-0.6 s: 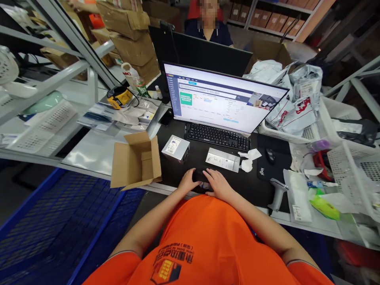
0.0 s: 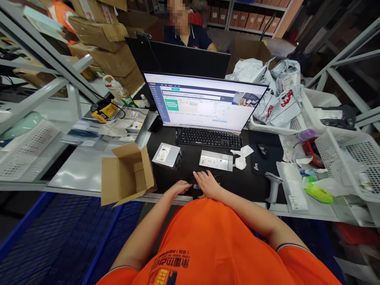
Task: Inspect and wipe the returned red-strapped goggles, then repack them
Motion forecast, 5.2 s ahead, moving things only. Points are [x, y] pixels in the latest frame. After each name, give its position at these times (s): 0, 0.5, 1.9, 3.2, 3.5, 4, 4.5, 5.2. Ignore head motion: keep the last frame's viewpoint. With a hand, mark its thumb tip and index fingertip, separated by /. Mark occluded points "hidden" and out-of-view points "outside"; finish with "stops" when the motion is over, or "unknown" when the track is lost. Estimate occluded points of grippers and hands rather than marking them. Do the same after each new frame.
white box sleeve with goggles picture: [167, 156] [167, 156] [167, 156] [167, 156] [167, 156] [168, 154] [181, 160] [194, 174]
black Wakening goggles case: [198, 187] [206, 188] [219, 187] [217, 160] [216, 162] [213, 162] [232, 165] [237, 184]
open inner box tray: [216, 161] [216, 161] [216, 161] [216, 159] [216, 163] [213, 163] [224, 166] [236, 187]
left hand: [196, 183]/[188, 189] [206, 188]/[202, 193] [209, 196]/[221, 175] [206, 176]/[201, 158] [208, 174]/[200, 158] [179, 158]/[164, 142] [166, 157]/[164, 154] [184, 167]/[186, 163]
right hand: [197, 196]/[193, 173] [197, 186]/[192, 176] [237, 170]/[234, 162] [229, 152]/[234, 150] [224, 157]/[228, 163] [222, 171]/[222, 151] [234, 178]/[242, 155] [246, 198]/[245, 173]

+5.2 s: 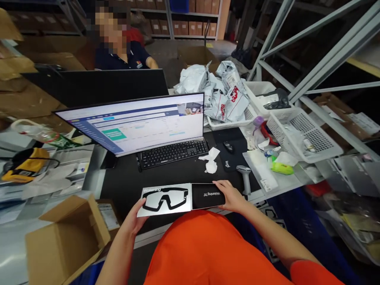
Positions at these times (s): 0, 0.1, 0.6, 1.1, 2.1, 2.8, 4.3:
white box sleeve with goggles picture: [166, 199] [163, 200] [166, 206] [177, 200] [194, 193] [196, 193] [187, 194]
grey barcode scanner: [245, 177] [245, 177] [245, 177] [245, 177] [236, 177] [234, 183] [239, 176]
left hand: [147, 200]/[150, 193] [146, 200]/[149, 193] [154, 207]/[153, 198] [169, 202]/[156, 189] [192, 207]/[180, 180] [194, 208]/[186, 181] [187, 203]/[177, 184]
right hand: [219, 205]/[212, 181] [219, 203]/[210, 180] [217, 201]/[206, 181] [192, 212]/[186, 180] [232, 181]/[232, 181] [231, 192]/[234, 189] [227, 151]/[226, 143]

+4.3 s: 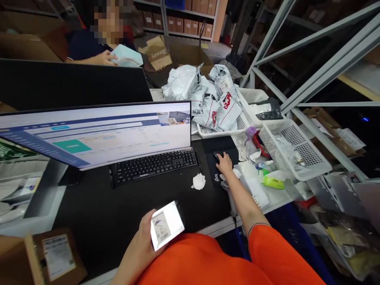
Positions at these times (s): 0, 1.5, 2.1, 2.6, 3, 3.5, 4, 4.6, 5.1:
white box sleeve with goggles picture: [167, 225] [167, 226] [157, 236] [151, 264] stops
yellow sticker sheet: hidden hidden [221, 171] [147, 246] outside outside outside outside outside
left hand: [165, 236]/[154, 210] [168, 238]/[154, 210] [163, 248]/[148, 213] [81, 283]/[117, 255] outside/[91, 275] outside outside/[125, 261] [92, 278]/outside [103, 262]/outside
right hand: [217, 164]/[217, 154] [243, 167]/[242, 166] [225, 173]/[227, 163] [188, 227]/[193, 212] [163, 257]/[159, 248] outside [105, 282]/[102, 278] outside outside

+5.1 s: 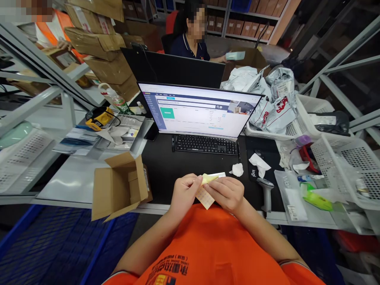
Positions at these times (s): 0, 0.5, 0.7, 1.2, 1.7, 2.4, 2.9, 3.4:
white box sleeve with goggles picture: [218, 176] [216, 185] [216, 185] [215, 185] [215, 185] [220, 183] [229, 190] [229, 188]
yellow sticker sheet: [207, 191] [180, 187] [179, 185] [178, 186] [179, 185] hidden hidden [233, 185]
left hand: [202, 176]/[199, 194] [161, 168]/[163, 172] stops
right hand: [211, 189]/[203, 190] [227, 187]/[226, 188] [223, 186]/[222, 186] [221, 184]/[220, 184] [222, 184]/[220, 185] [223, 185]/[232, 170] [226, 222]/[229, 207] [265, 196]/[260, 194]

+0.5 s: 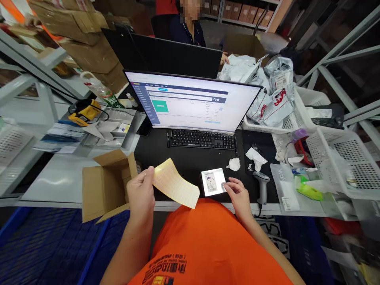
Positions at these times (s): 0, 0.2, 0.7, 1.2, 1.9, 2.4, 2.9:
white box sleeve with goggles picture: [213, 182] [213, 182] [212, 182] [212, 182] [217, 180] [226, 188] [227, 185]
yellow sticker sheet: [176, 184] [175, 183] [174, 183] [175, 183] hidden hidden [230, 180]
right hand: [225, 184]/[223, 184] [220, 182]/[219, 182] [219, 180]/[218, 181] [219, 180]/[217, 181] [220, 183]/[230, 167] [224, 221]/[227, 205] [263, 192]/[257, 189]

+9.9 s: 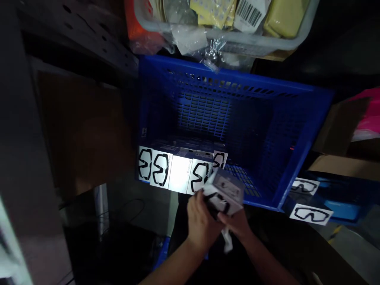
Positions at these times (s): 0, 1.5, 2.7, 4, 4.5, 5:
folded white wipe: [227, 240] [230, 200] [201, 209] hidden hidden hidden
white box with goggles picture: [221, 194] [218, 171] [218, 171] [218, 171] hidden hidden
left hand: [220, 209]/[200, 187] [182, 171]/[151, 161] [181, 169]/[151, 160] unknown
right hand: [218, 215]/[221, 191] [226, 185]/[229, 183] [200, 196]/[204, 184] unknown

